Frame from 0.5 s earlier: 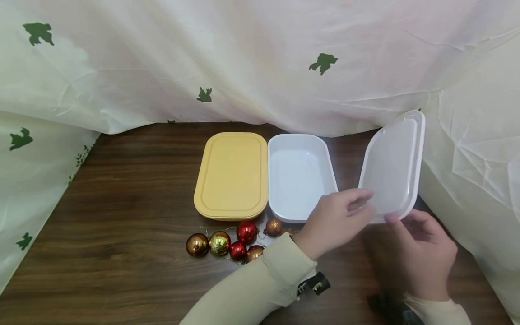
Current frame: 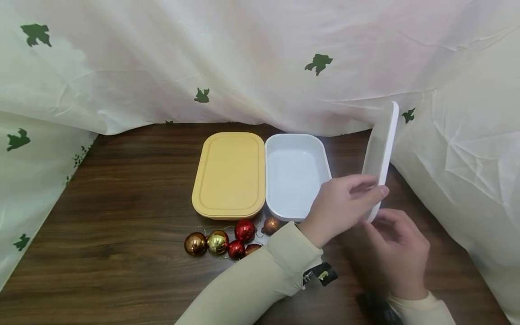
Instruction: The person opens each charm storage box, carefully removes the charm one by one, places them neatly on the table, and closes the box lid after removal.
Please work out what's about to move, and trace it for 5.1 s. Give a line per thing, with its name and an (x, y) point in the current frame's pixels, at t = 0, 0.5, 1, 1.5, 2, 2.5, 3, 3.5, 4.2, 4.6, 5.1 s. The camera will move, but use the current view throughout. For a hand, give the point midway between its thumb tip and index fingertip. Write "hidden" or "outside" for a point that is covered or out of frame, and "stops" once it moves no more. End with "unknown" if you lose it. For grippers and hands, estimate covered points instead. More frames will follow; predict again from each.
white plastic box lid: (381, 161) (369, 163) (366, 171) (367, 170) (359, 173) (341, 172) (322, 170) (305, 172) (298, 173) stops
left hand: (392, 185) (368, 186) (357, 187) (358, 187) (339, 177) (313, 175) (292, 175) (274, 185) (270, 180) stops
right hand: (375, 218) (360, 220) (398, 201) (394, 201) (396, 201) (387, 192) (366, 185) (346, 183) (338, 182) stops

